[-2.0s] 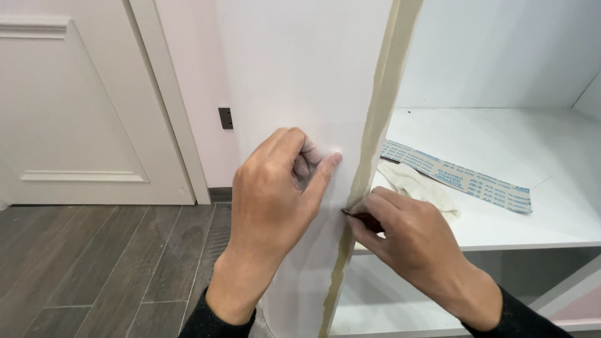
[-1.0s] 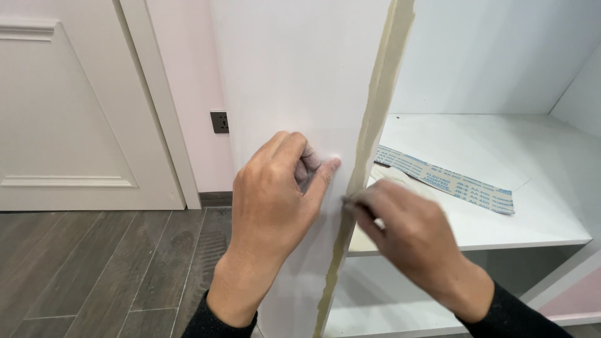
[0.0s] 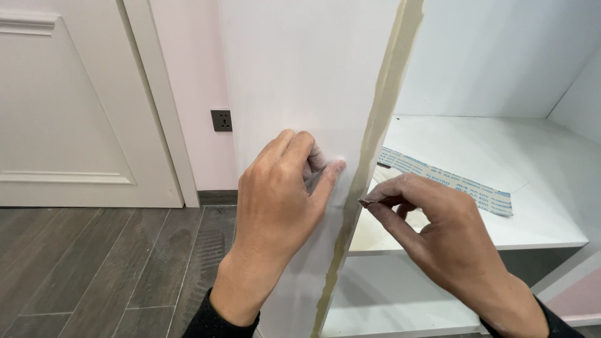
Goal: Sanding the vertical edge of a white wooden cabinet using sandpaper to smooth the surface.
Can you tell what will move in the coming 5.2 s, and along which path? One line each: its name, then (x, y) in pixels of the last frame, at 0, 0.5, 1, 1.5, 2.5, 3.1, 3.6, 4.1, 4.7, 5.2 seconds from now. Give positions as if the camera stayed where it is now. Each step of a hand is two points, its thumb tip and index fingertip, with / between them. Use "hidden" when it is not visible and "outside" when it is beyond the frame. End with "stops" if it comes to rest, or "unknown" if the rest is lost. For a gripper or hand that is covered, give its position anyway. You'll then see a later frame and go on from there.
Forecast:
small reddish-brown sandpaper piece: (373, 203) (369, 193) (400, 164) (399, 180) (367, 210) (375, 219) (374, 217) (381, 205) (387, 194) (378, 208)
left hand: (336, 162)/(313, 174) (341, 167)/(320, 176) (355, 175)/(363, 175) (355, 182)/(366, 180) (320, 136)/(296, 105) (351, 153)/(303, 97) (324, 138)/(308, 100) stops
right hand: (375, 208)/(369, 201) (371, 200)/(366, 196) (378, 187)/(381, 164) (363, 199)/(367, 183) (353, 203)/(358, 199) (356, 209)/(358, 203) (360, 208)/(360, 198) (366, 198)/(368, 186) (362, 192)/(366, 183) (365, 199)/(364, 189)

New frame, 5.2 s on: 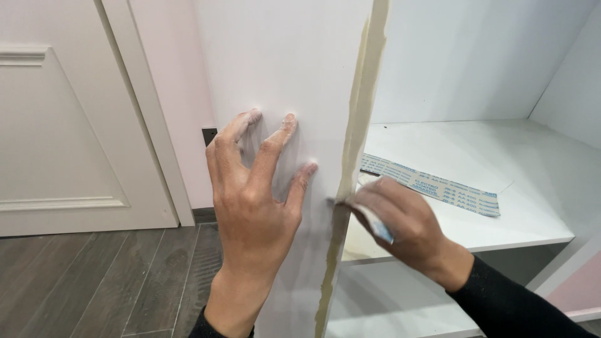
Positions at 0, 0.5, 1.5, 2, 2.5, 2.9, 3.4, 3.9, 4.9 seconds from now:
small reddish-brown sandpaper piece: (367, 217) (357, 239) (362, 227) (356, 235) (361, 230) (360, 232) (353, 242) (368, 193) (371, 191)
left hand: (310, 155)/(291, 121) (311, 154)/(293, 120) (313, 156)/(295, 122) (311, 157)/(295, 121) (313, 156)/(294, 121) (313, 156)/(294, 121) (313, 158)/(295, 122) (261, 157)/(294, 121) (285, 155)/(296, 120)
right hand: (354, 209)/(352, 199) (347, 231)/(346, 207) (360, 215)/(354, 190) (358, 219)/(350, 193) (356, 202)/(352, 193) (355, 206)/(350, 197) (348, 209)/(346, 199) (363, 168)/(358, 161) (358, 177)/(354, 167)

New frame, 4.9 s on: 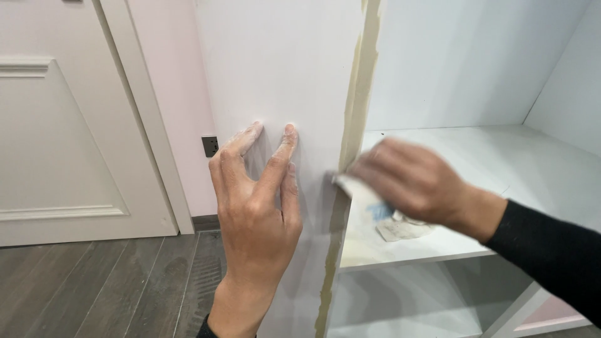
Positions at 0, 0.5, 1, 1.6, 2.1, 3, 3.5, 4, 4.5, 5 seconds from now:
small reddish-brown sandpaper piece: (365, 197) (345, 243) (345, 252) (344, 265) (344, 262) (342, 264) (346, 250) (366, 219) (352, 251) (343, 266)
right hand: (352, 184)/(349, 174) (339, 213)/(340, 205) (343, 221)/(340, 210) (337, 240)/(337, 231) (336, 234)/(337, 222) (335, 237)/(336, 229) (340, 222)/(342, 213) (352, 210)/(349, 198) (349, 231)/(344, 218) (334, 238)/(335, 226)

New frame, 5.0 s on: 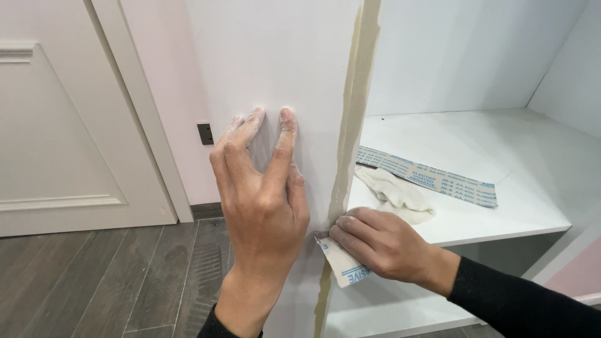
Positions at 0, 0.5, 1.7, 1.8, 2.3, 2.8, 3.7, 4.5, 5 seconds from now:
small reddish-brown sandpaper piece: (343, 260) (356, 225) (353, 246) (367, 222) (361, 234) (361, 239) (361, 227) (351, 238) (346, 231)
right hand: (334, 232)/(334, 220) (346, 201)/(346, 192) (344, 222)/(341, 211) (354, 206)/(350, 194) (359, 213)/(350, 206) (359, 213)/(347, 206) (359, 197)/(347, 189) (346, 211)/(340, 200) (338, 198)/(338, 191)

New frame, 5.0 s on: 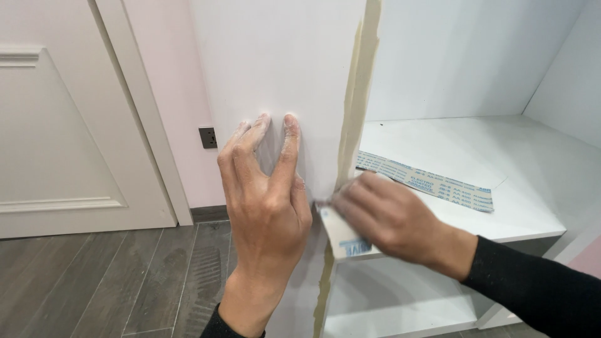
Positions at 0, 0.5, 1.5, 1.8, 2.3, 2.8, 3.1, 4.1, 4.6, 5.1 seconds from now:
small reddish-brown sandpaper piece: (344, 231) (357, 201) (345, 258) (347, 254) (350, 221) (372, 248) (491, 137) (405, 156) (393, 162) (411, 167)
left hand: (270, 171)/(291, 119) (270, 172)/(291, 119) (274, 174)/(291, 120) (279, 166)/(291, 118) (280, 166)/(291, 118) (312, 162)/(289, 119) (352, 190)/(297, 127) (340, 190)/(289, 138) (339, 171)/(283, 125) (387, 189)/(365, 148)
right hand: (337, 199)/(337, 192) (345, 190)/(341, 179) (340, 231)/(338, 222) (339, 224)/(338, 214) (338, 193)/(344, 186) (360, 222)/(355, 217) (452, 121)/(451, 129) (376, 153)/(383, 161) (368, 162)/(369, 167) (412, 175)/(403, 181)

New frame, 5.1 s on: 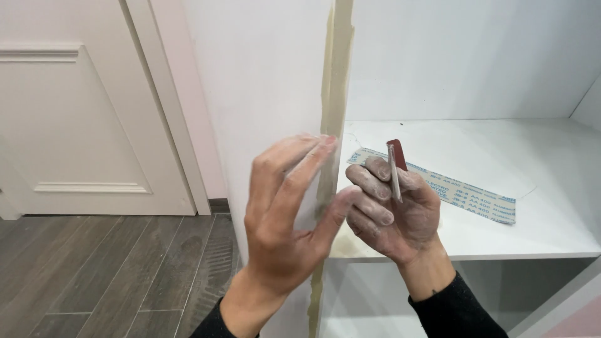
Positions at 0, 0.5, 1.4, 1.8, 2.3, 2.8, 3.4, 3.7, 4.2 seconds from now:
small reddish-brown sandpaper piece: (396, 167) (381, 169) (363, 196) (296, 171) (291, 164) (281, 167) (316, 183) (323, 201) (330, 202)
left hand: (357, 188)/(331, 143) (342, 176)/(345, 173) (374, 218)/(350, 143) (328, 175)/(309, 171) (315, 160)/(267, 135) (319, 168)/(304, 166) (299, 177)/(314, 164) (290, 188)/(322, 183) (318, 190)/(320, 189)
right hand: (397, 175)/(387, 182) (347, 176)/(333, 189) (356, 178)/(326, 179) (323, 188)/(314, 190) (339, 176)/(335, 172) (317, 192)/(315, 203) (390, 147)/(378, 155) (376, 157)/(366, 168) (355, 178)/(348, 186)

